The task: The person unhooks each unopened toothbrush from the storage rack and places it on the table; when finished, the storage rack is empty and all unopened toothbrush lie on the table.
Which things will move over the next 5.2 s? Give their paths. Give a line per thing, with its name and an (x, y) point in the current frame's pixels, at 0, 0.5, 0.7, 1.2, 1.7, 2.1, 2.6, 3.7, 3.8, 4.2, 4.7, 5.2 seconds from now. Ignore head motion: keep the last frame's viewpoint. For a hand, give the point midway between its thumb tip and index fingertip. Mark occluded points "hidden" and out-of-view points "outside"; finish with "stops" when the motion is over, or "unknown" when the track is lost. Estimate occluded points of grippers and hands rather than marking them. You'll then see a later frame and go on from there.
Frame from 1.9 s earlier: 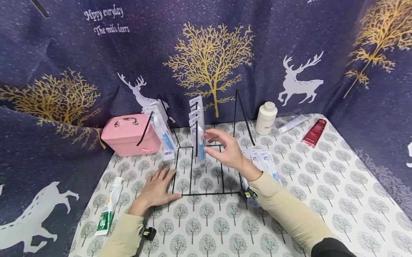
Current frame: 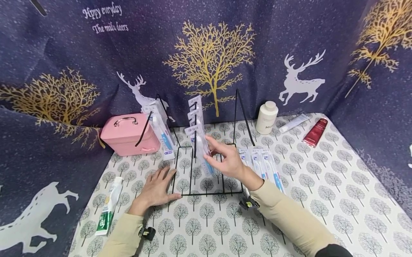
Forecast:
packaged blue toothbrush: (202, 151) (202, 157) (203, 161) (203, 168) (203, 173) (206, 178) (216, 182) (267, 175) (271, 174) (283, 170) (291, 173) (292, 178)
right hand: (204, 147) (205, 154) (205, 157) (205, 165) (206, 169) (207, 175) (220, 180) (269, 164) (273, 161) (283, 155) (289, 157) (288, 162)

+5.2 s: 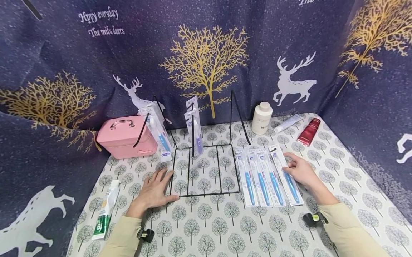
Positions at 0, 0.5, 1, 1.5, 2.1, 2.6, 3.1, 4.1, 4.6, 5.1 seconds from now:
right hand: (284, 161) (283, 162) (283, 165) (274, 156) (243, 147) (220, 141) (206, 135) (195, 135) (200, 133) (202, 136)

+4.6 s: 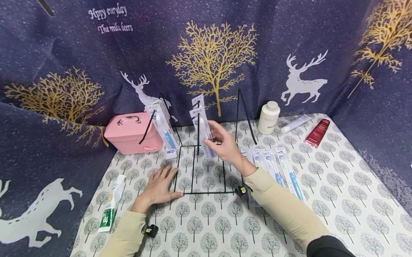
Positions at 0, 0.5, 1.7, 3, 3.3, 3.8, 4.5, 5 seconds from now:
packaged purple toothbrush: (203, 132) (204, 136) (205, 154) (207, 171) (208, 175) (236, 169) (287, 153) (299, 155)
right hand: (206, 132) (208, 135) (209, 154) (210, 172) (213, 179) (240, 171) (293, 155) (303, 150)

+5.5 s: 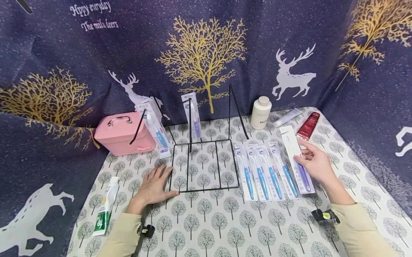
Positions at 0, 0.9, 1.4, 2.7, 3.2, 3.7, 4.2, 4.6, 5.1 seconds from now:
packaged purple toothbrush: (297, 159) (297, 171) (297, 171) (299, 176) stops
packaged purple toothbrush: (192, 116) (192, 116) (192, 116) (192, 116) (192, 116) (192, 116) (191, 118) (192, 121) (193, 126)
right hand: (297, 149) (296, 160) (295, 161) (248, 140) (219, 130) (201, 122) (193, 122) (194, 126) (197, 126)

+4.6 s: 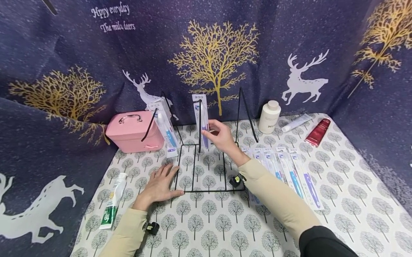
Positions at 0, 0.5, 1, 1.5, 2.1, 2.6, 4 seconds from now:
packaged purple toothbrush: (202, 122) (203, 126) (204, 137) (204, 151) (206, 168) (206, 181) (305, 150)
right hand: (203, 127) (206, 126) (207, 138) (208, 153) (210, 171) (212, 184) (310, 148)

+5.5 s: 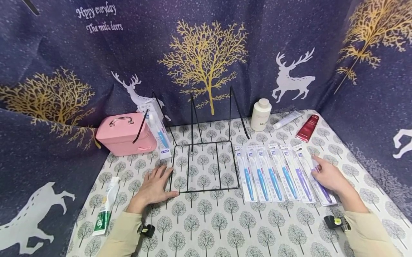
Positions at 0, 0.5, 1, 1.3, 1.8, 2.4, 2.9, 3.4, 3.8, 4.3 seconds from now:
right hand: (313, 164) (313, 166) (314, 170) (305, 162) (268, 158) (226, 149) (203, 145) (188, 141) (177, 136) (170, 130)

